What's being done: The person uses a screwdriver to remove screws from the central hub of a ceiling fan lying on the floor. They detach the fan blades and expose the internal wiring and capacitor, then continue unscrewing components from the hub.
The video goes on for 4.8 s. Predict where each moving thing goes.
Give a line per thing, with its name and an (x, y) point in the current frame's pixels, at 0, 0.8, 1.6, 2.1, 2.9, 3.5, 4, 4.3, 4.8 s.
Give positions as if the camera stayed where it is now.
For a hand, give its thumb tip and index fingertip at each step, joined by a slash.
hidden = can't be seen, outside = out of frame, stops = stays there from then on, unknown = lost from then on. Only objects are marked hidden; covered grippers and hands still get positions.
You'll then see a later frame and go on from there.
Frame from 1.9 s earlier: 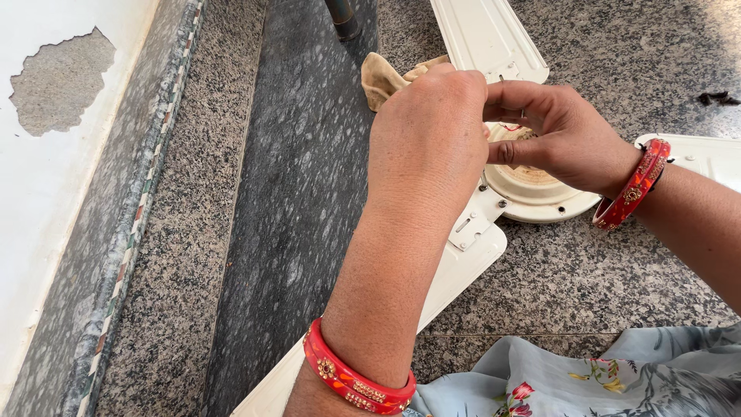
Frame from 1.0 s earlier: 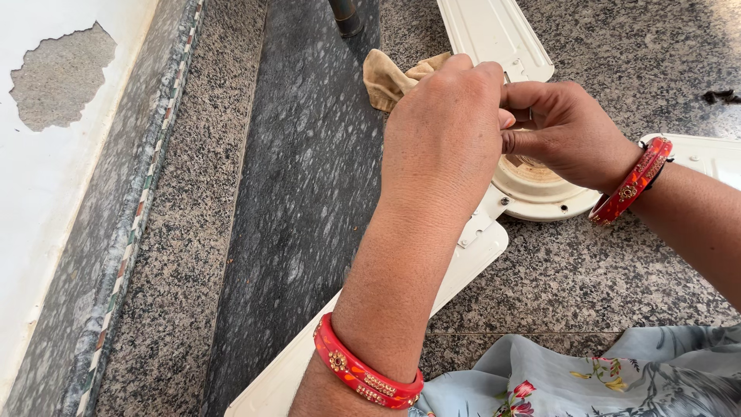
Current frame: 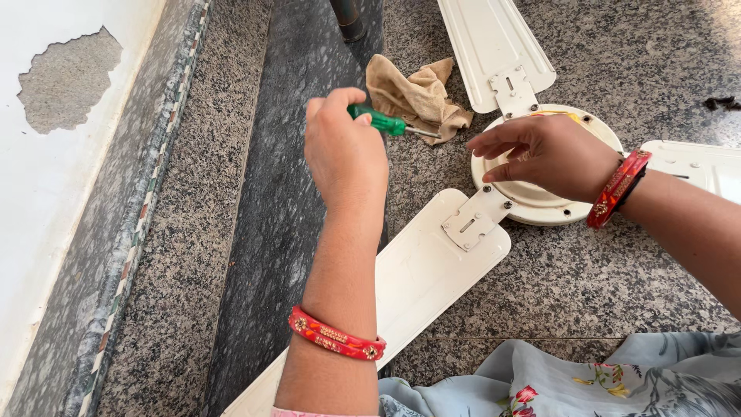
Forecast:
green-handled screwdriver: (391, 125) (373, 198) stops
small dark screw: (486, 188) (486, 188) (483, 185) (481, 185) (479, 187) (485, 187) (481, 184) (469, 181) (466, 183)
left hand: (364, 120)/(361, 106) (336, 226)/(339, 215) (482, 194)/(476, 177) (478, 190)/(474, 184) (473, 190)/(473, 181) (474, 190)/(476, 180) (481, 188)/(478, 181) (469, 180)/(467, 177) (468, 181)/(465, 179)
right hand: (490, 176)/(471, 147) (504, 180)/(485, 157) (506, 189)/(492, 170) (499, 193)/(488, 179) (489, 196)/(491, 182) (496, 188)/(497, 180) (497, 187)/(489, 178) (492, 197)/(488, 184) (492, 195)/(491, 188)

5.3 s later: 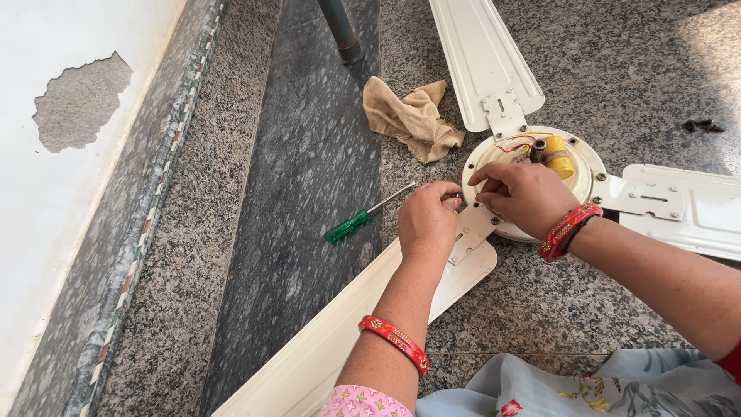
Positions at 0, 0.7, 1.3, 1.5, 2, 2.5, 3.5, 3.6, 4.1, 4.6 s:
small dark screw: (456, 197) (464, 189) (477, 182) (474, 182) (489, 189) (583, 205) outside outside outside outside
left hand: (456, 200)/(458, 194) (460, 193)/(465, 185) (473, 187)/(478, 176) (477, 188)/(480, 175) (492, 196)/(490, 185) (589, 208)/(576, 205) outside outside (722, 90)/(726, 89) (694, 134)/(675, 113)
right hand: (486, 198)/(476, 184) (481, 184)/(467, 170) (492, 179)/(477, 166) (492, 180)/(478, 164) (505, 185)/(491, 158) (586, 198)/(562, 171) outside outside outside outside

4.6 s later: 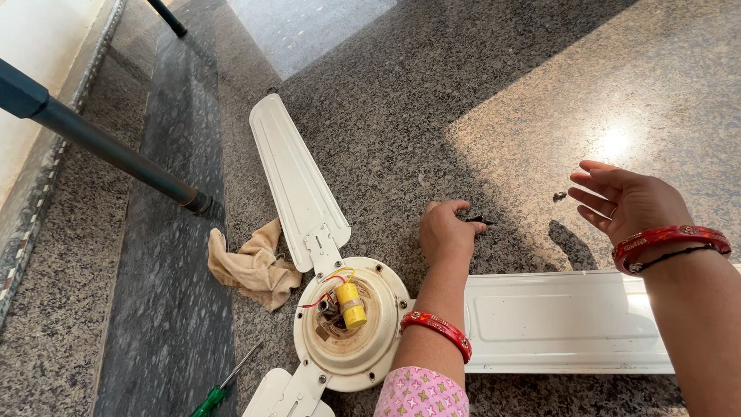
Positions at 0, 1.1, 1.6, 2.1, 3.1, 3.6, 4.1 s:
green-handled screwdriver: (222, 388) (222, 388) (222, 388) (222, 388) (226, 357) (245, 376) (247, 373)
left hand: (482, 228)/(465, 210) (419, 195)/(421, 194) (299, 318)/(298, 318) (269, 336)/(269, 326) (227, 369)/(225, 352) (270, 382)/(273, 382) (266, 380)/(269, 378)
right hand: (593, 173)/(585, 165) (579, 169)/(579, 161) (413, 288)/(419, 257) (344, 344)/(332, 308) (353, 348)/(343, 327) (372, 365)/(352, 331) (369, 366)/(350, 333)

